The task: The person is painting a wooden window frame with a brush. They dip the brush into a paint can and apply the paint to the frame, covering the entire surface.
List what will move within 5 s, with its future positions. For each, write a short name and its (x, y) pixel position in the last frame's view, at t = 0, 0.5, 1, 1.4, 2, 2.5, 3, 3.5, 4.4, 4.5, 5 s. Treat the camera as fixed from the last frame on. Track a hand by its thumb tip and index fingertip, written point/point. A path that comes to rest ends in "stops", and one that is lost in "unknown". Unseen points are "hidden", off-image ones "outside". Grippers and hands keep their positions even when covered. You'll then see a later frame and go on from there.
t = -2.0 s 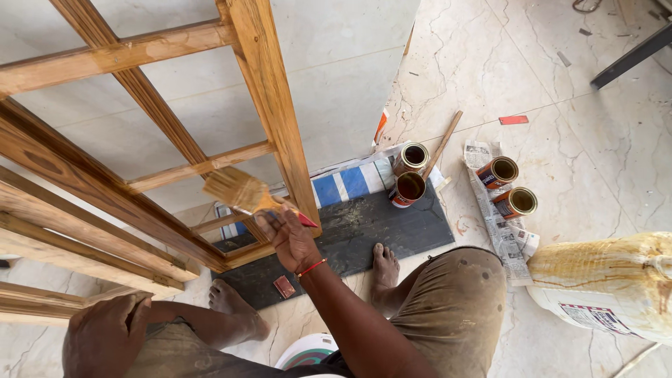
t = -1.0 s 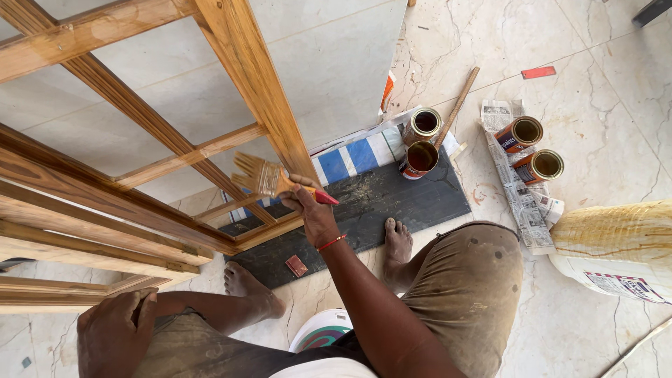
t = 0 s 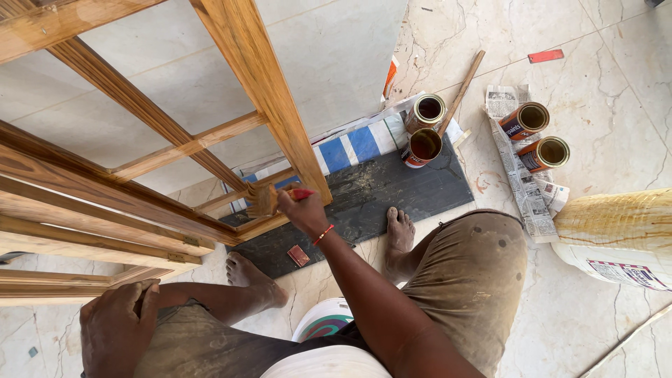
red-tipped wooden paintbrush: (275, 198) (267, 197) (239, 199) (111, 257) (139, 205) (131, 219) (158, 223) (157, 237) (161, 218) (168, 223) (179, 213)
left hand: (155, 288)/(147, 287) (152, 292)/(140, 295) (174, 279)/(174, 268) (257, 236)/(258, 215) (253, 241)/(248, 224) (253, 243)/(246, 223) (260, 241)/(254, 221) (262, 245)/(258, 224) (259, 255)/(258, 239) (259, 253)/(259, 238) (263, 253)/(260, 233)
right hand: (281, 191)/(280, 194) (269, 193)/(268, 195) (255, 196)/(252, 187) (123, 275)/(109, 266) (134, 224)/(126, 213) (133, 227)/(128, 219) (168, 238)/(162, 225) (157, 246)/(161, 237) (163, 224)/(164, 214) (171, 226)/(170, 216) (170, 215)/(175, 208)

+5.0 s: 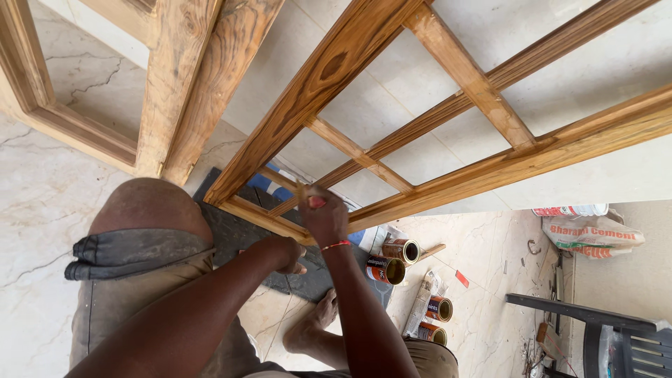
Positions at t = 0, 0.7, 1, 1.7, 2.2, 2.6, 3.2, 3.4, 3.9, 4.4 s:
red-tipped wooden paintbrush: (308, 197) (335, 189) (329, 192) (334, 194) (303, 201) (294, 207) (284, 219) (268, 212) (264, 222) (259, 225)
left hand: (302, 271)/(300, 249) (296, 276)/(293, 253) (287, 280)/(285, 259) (286, 280)/(280, 265) (283, 284)/(278, 268) (285, 284)/(276, 272) (332, 252)/(305, 255) (334, 289)/(309, 292) (322, 284)/(298, 282) (324, 283)/(301, 278)
right hand: (302, 193)/(306, 190) (341, 203)/(343, 189) (323, 203)/(332, 184) (331, 209)/(333, 190) (307, 208)/(305, 198) (300, 213)/(301, 201) (296, 227)/(284, 223) (282, 216)/(270, 211) (275, 223)/(269, 217) (266, 226)/(263, 219)

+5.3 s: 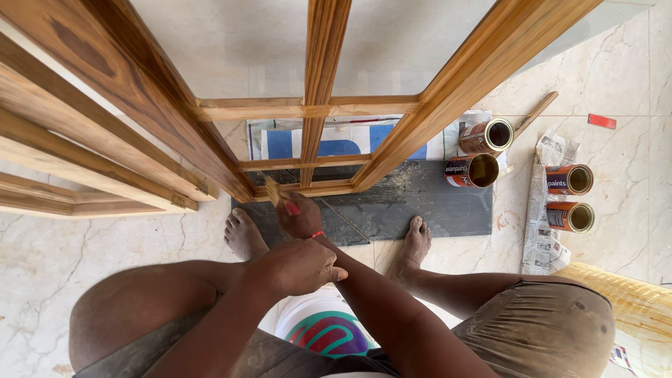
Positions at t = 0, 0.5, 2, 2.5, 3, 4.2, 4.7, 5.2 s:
red-tipped wooden paintbrush: (280, 198) (267, 211) (339, 208) (337, 194) (337, 201) (339, 201) (338, 202) (343, 194)
left hand: (345, 274)/(323, 274) (345, 279)/(324, 278) (350, 273)/(327, 276) (349, 268)/(323, 274) (351, 265)/(324, 274) (349, 269)/(329, 270) (319, 197)/(305, 198) (303, 192)/(290, 194)
right hand: (279, 204)/(281, 193) (277, 233)/(268, 206) (343, 211)/(343, 202) (339, 201)/(342, 194) (338, 210)/(329, 189) (334, 221)/(328, 205) (322, 229)/(326, 222) (310, 213)/(312, 204)

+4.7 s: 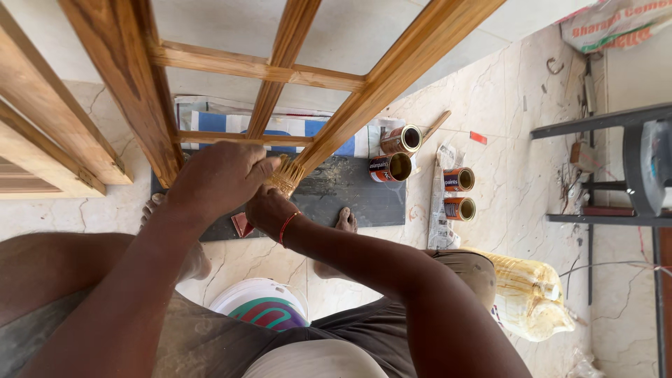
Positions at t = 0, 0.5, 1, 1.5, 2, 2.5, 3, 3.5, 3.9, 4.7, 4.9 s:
left hand: (278, 163)/(261, 168) (267, 154)/(249, 161) (269, 157)/(248, 165) (272, 158)/(253, 173) (277, 160)/(256, 171) (261, 153)/(240, 165) (108, 214)/(84, 206) (51, 259)/(12, 254) (54, 260)/(23, 252) (36, 259)/(8, 255) (36, 261)/(7, 254)
right hand: (263, 212)/(267, 205) (250, 197)/(253, 188) (261, 198)/(262, 190) (258, 198)/(254, 182) (254, 197)/(252, 187) (304, 182)/(300, 180) (295, 181)/(284, 179) (290, 186)/(287, 186) (294, 183)/(290, 183) (290, 182)/(287, 186) (297, 182)/(293, 187)

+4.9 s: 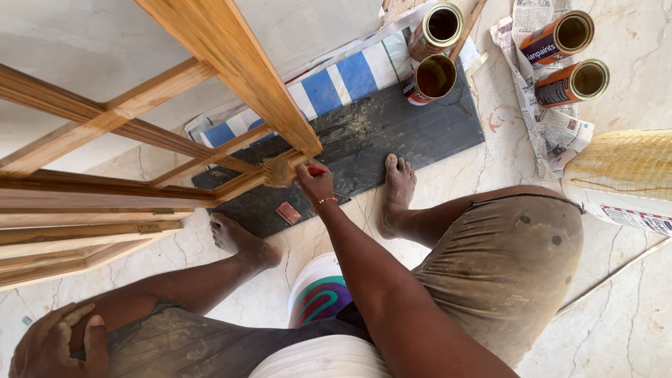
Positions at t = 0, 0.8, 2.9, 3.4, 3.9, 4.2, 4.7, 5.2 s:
red-tipped wooden paintbrush: (289, 171) (277, 184) (426, 105) (423, 126) (413, 129) (431, 90) (218, 192) (90, 211)
right hand: (296, 170)/(294, 176) (285, 180)/(284, 179) (447, 101)/(441, 103) (450, 138)/(438, 137) (409, 143)/(407, 147) (417, 114)/(421, 113) (243, 232)/(239, 198) (129, 236)/(123, 200)

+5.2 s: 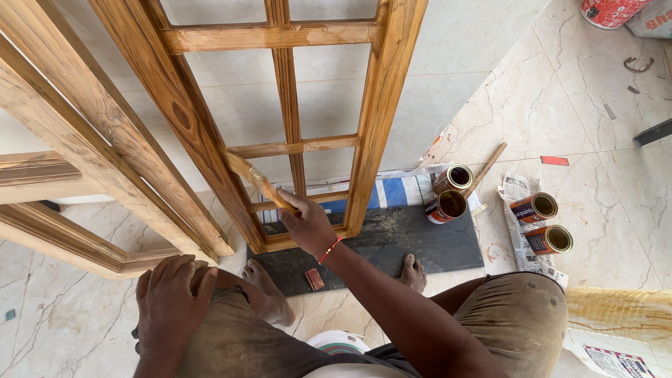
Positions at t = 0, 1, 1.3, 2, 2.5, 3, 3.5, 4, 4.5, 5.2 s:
red-tipped wooden paintbrush: (265, 189) (287, 195) (332, 196) (330, 187) (353, 198) (353, 187) (328, 219) (266, 207) (198, 161) (226, 134)
left hand: (214, 273)/(199, 268) (218, 272)/(201, 267) (219, 272)/(202, 266) (222, 272)/(205, 265) (222, 272)/(205, 267) (221, 273)/(202, 264) (248, 277)/(236, 261) (323, 262)/(318, 250) (319, 246)/(312, 228) (320, 248)/(313, 233)
right hand: (281, 214)/(282, 191) (303, 216)/(296, 202) (344, 219)/(335, 205) (347, 208)/(338, 196) (350, 232)/(357, 211) (346, 219)/(360, 199) (343, 249)/(328, 245) (275, 224)/(270, 208) (188, 159)/(203, 159) (245, 126)/(242, 137)

